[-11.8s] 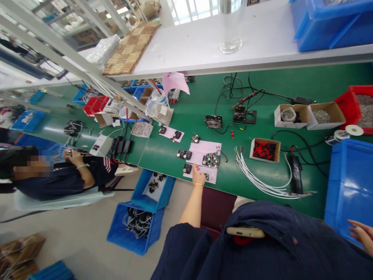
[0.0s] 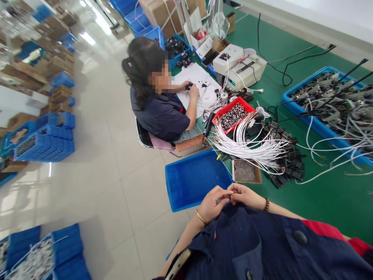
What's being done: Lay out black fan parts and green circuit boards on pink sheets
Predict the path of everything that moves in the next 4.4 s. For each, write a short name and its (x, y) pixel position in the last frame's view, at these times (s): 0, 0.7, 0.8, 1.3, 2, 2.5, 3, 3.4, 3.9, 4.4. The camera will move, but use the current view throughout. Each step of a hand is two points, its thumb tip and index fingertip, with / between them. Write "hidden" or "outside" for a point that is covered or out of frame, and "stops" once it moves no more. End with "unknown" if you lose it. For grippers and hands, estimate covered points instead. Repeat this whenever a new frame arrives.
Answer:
small black and silver switch parts: (226, 198) (215, 195) (215, 195) (216, 198) (221, 192) (222, 193) (219, 194) (218, 197) (219, 194) (221, 192)
left hand: (229, 198)/(233, 193) (216, 195)/(215, 194) (217, 197)/(214, 195) (218, 200)/(217, 197) (219, 194)/(222, 192) (221, 196)/(223, 193) (217, 196)/(221, 194) (216, 199)/(219, 196) (218, 196)/(220, 192) (219, 194)/(221, 192)
right hand: (227, 198)/(227, 195) (232, 179)/(231, 181) (237, 172)/(236, 173) (239, 164)/(238, 164) (225, 194)/(226, 195) (226, 194)/(227, 195) (232, 175)/(232, 173) (237, 165)/(235, 165) (233, 171)/(231, 172) (223, 194)/(222, 193)

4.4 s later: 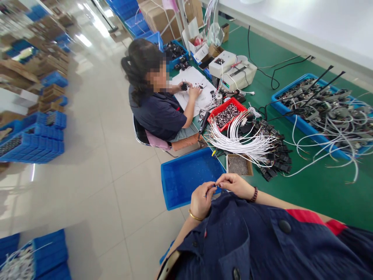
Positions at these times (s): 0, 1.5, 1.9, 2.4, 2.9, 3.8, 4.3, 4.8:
small black and silver switch parts: (216, 185) (210, 190) (219, 179) (206, 180) (209, 190) (215, 183) (218, 186) (215, 186)
left hand: (213, 188)/(216, 185) (210, 185)/(209, 188) (220, 183)/(222, 182) (211, 180)/(209, 182) (210, 182)/(209, 188) (214, 185)/(214, 185) stops
right hand: (217, 185)/(216, 186) (224, 171)/(222, 174) (224, 163)/(215, 172) (230, 165)/(227, 165) (233, 163)/(231, 165) (218, 183)/(217, 184) (218, 178)/(220, 177) (234, 163)/(231, 164)

